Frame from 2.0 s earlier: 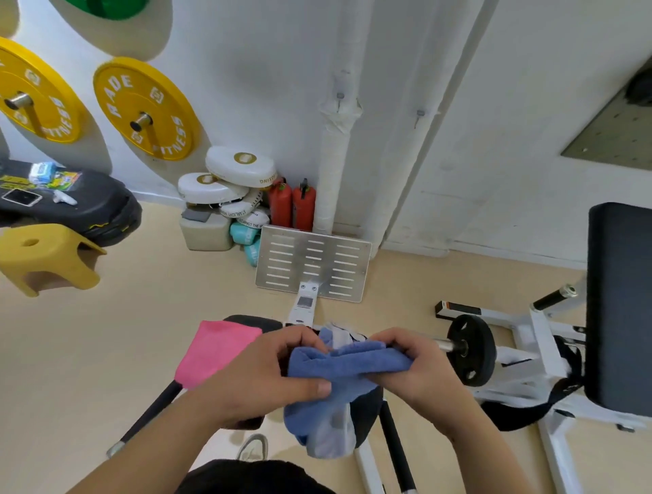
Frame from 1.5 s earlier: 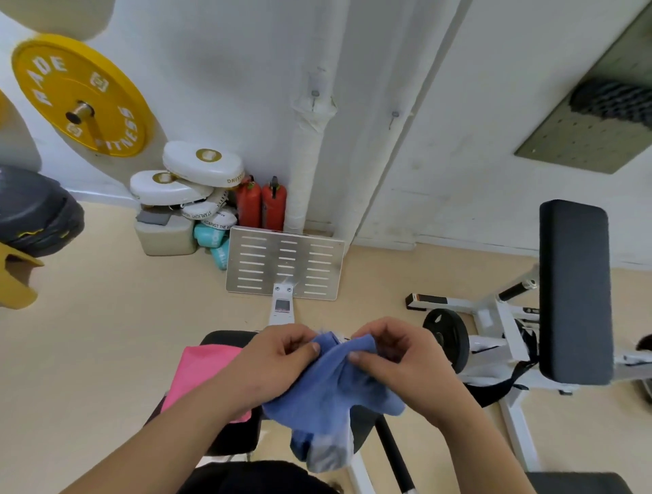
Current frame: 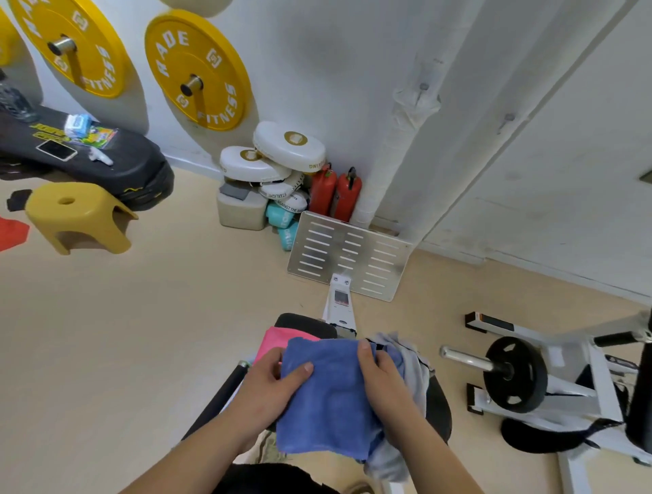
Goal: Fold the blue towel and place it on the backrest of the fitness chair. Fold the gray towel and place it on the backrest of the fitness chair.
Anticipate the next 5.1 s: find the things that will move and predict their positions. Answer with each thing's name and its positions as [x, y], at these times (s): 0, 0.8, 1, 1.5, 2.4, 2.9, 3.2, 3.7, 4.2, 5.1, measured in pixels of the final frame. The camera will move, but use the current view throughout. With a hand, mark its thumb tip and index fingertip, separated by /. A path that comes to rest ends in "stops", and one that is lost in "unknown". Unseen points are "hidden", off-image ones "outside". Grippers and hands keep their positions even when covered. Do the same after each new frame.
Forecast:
blue towel: [328, 395] [294, 371] [296, 371] [297, 360] [296, 363] [297, 364] [294, 373] stops
gray towel: [405, 397] [405, 397] [405, 397] [405, 397] [405, 397] [405, 397] [405, 397] [410, 410] [451, 398] [551, 489]
left hand: [311, 365]/[304, 362] [275, 350]/[266, 337] [277, 354]/[275, 331] [309, 394]/[310, 382] [310, 395]/[314, 374] [298, 402]/[302, 373] [301, 403]/[306, 377] [414, 410]/[415, 403] [472, 427]/[484, 434] [577, 471]/[592, 474]
right hand: [360, 340]/[355, 356] [323, 349]/[322, 348] [322, 351]/[319, 359] [327, 388]/[323, 369] [310, 410]/[309, 406] [315, 391]/[317, 388] [329, 393]/[329, 398] [462, 446]/[453, 451] [496, 436]/[483, 445] [605, 485]/outside

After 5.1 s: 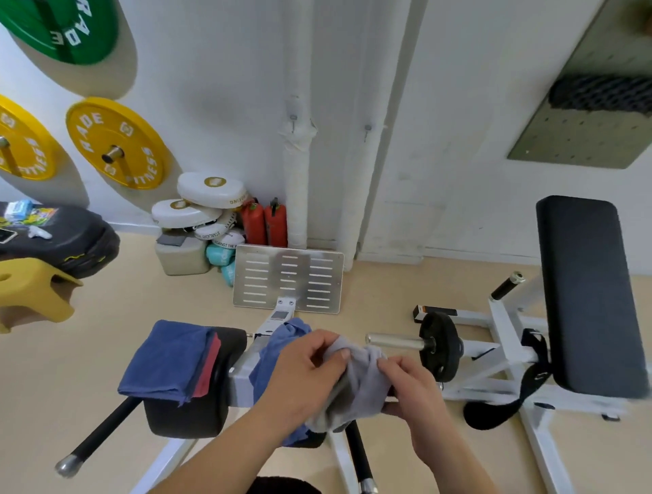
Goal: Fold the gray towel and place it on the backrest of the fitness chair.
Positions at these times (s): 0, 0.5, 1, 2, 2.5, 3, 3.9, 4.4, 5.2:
gray towel: [354, 385] [345, 418] [339, 362] [344, 380] [331, 415] [347, 372] [350, 436] [338, 442] [341, 408]
left hand: [339, 350]/[347, 348] [358, 371]/[349, 355] [288, 319]/[298, 323] [294, 319]/[295, 319] [349, 370]/[364, 356] [278, 320]/[285, 311] [353, 365]/[368, 368] [340, 372]/[357, 365] [348, 352]/[364, 356]
right hand: [378, 363]/[378, 375] [369, 364]/[388, 365] [423, 316]/[420, 323] [385, 377]/[402, 386] [361, 367]/[356, 369] [426, 377]/[437, 381] [361, 372]/[355, 363] [347, 380]/[341, 380] [370, 380]/[370, 334]

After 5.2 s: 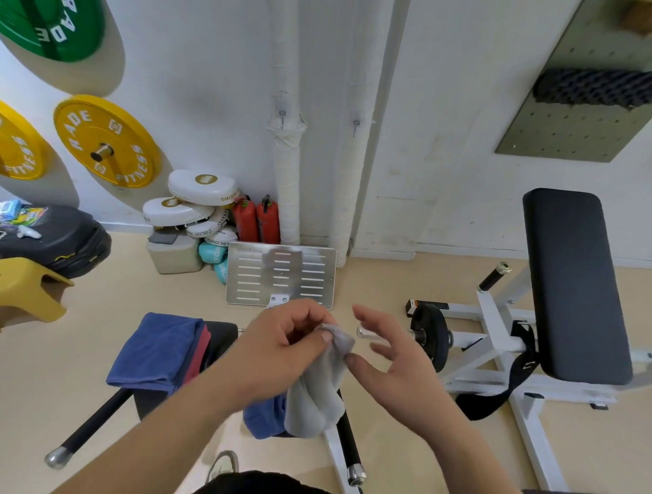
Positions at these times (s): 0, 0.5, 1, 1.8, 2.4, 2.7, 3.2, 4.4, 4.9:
gray towel: [318, 382] [308, 375] [306, 351] [327, 327] [333, 372] [342, 371] [345, 376] [325, 396] [324, 370]
left hand: [326, 330]/[340, 333] [269, 297]/[284, 299] [232, 286]/[243, 282] [243, 278]/[258, 268] [268, 305]/[273, 318] [335, 342]/[349, 346] [346, 364]/[351, 345] [299, 349]/[287, 315] [291, 357]/[307, 348]
right hand: [349, 358]/[349, 314] [379, 377]/[379, 378] [418, 359]/[390, 364] [435, 304]/[431, 301] [415, 305]/[406, 320] [343, 347]/[341, 344] [353, 369]/[329, 349] [368, 349]/[383, 340] [363, 351]/[351, 338]

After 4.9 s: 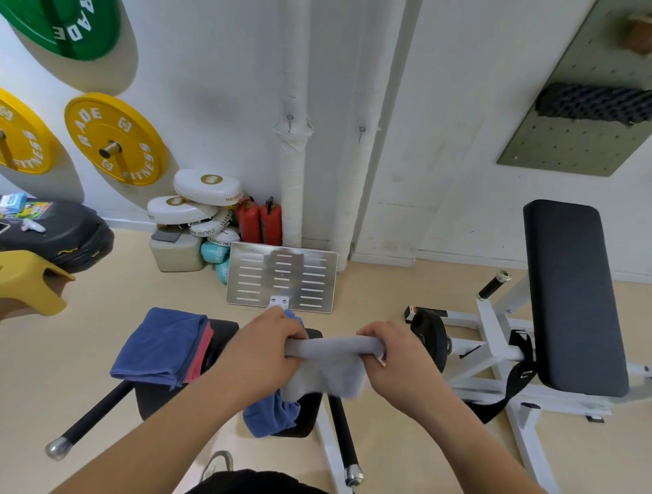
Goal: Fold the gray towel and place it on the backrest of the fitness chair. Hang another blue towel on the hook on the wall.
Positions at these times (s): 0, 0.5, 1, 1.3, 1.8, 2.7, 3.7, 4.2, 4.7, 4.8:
gray towel: [330, 365] [316, 373] [260, 357] [206, 340] [159, 334] [170, 332] [156, 340] stops
blue towel: [273, 402] [273, 402] [273, 402] [273, 402] [273, 402] [273, 402] [255, 260] [241, 233] [348, 335] [376, 342]
left hand: [297, 352]/[312, 344] [294, 359]/[290, 336] [237, 341]/[238, 326] [173, 331]/[180, 312] [131, 321]/[137, 310] [154, 351]/[169, 324] [287, 334]/[284, 337] [282, 309]/[288, 290] [335, 340]/[331, 345] [342, 371]/[329, 373]
right hand: [366, 349]/[356, 337] [350, 318]/[342, 331] [289, 344]/[291, 344] [234, 335]/[250, 315] [179, 338]/[199, 328] [189, 335]/[205, 325] [310, 342]/[305, 353] [323, 318]/[326, 336] [371, 319]/[394, 332] [395, 298]/[413, 321]

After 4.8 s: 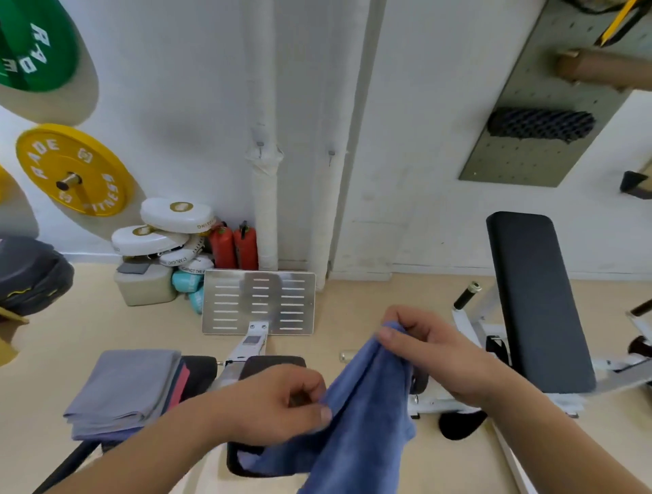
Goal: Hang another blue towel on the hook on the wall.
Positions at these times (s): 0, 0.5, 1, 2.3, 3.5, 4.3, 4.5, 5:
blue towel: [359, 418] [366, 371] [336, 403] [346, 428] [286, 405] [317, 382] [316, 412] [310, 397]
left hand: [327, 409]/[314, 414] [289, 359]/[293, 370] [353, 353]/[369, 335] [328, 374]/[334, 367] [288, 341]/[292, 345] [219, 335]/[234, 337] [225, 332]/[236, 340] [306, 383]/[318, 396]
right hand: [374, 330]/[393, 353] [468, 307]/[462, 317] [349, 348]/[346, 356] [351, 366]/[342, 367] [345, 410]/[337, 409] [415, 343]/[406, 364] [401, 342]/[392, 372] [311, 383]/[313, 416]

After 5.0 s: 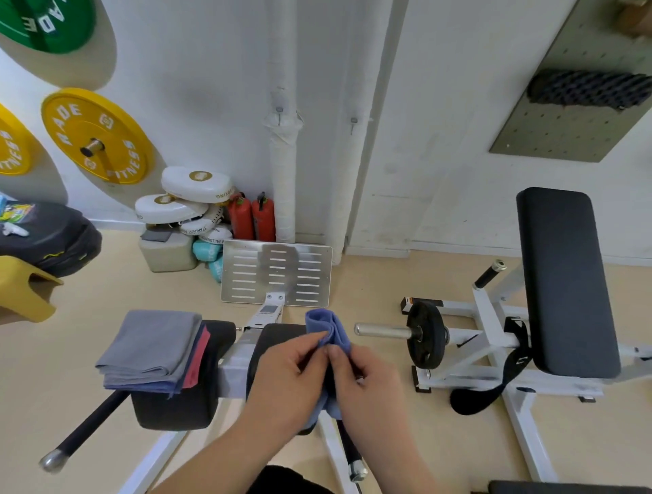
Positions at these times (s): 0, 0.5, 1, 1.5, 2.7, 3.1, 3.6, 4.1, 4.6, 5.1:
blue towel: [328, 362] [322, 392] [306, 369] [344, 397] [189, 455] outside outside outside outside [52, 141]
left hand: [324, 348]/[336, 361] [330, 366]/[337, 360] [277, 299]/[294, 298] [307, 384]/[312, 301] [176, 425]/[187, 435] outside outside outside outside [55, 119]/[69, 117]
right hand: [329, 349]/[331, 379] [326, 356]/[317, 383] [346, 360]/[337, 349] [338, 369]/[336, 363] [189, 425]/[192, 459] outside outside outside [23, 238]/[34, 237] [59, 144]/[92, 142]

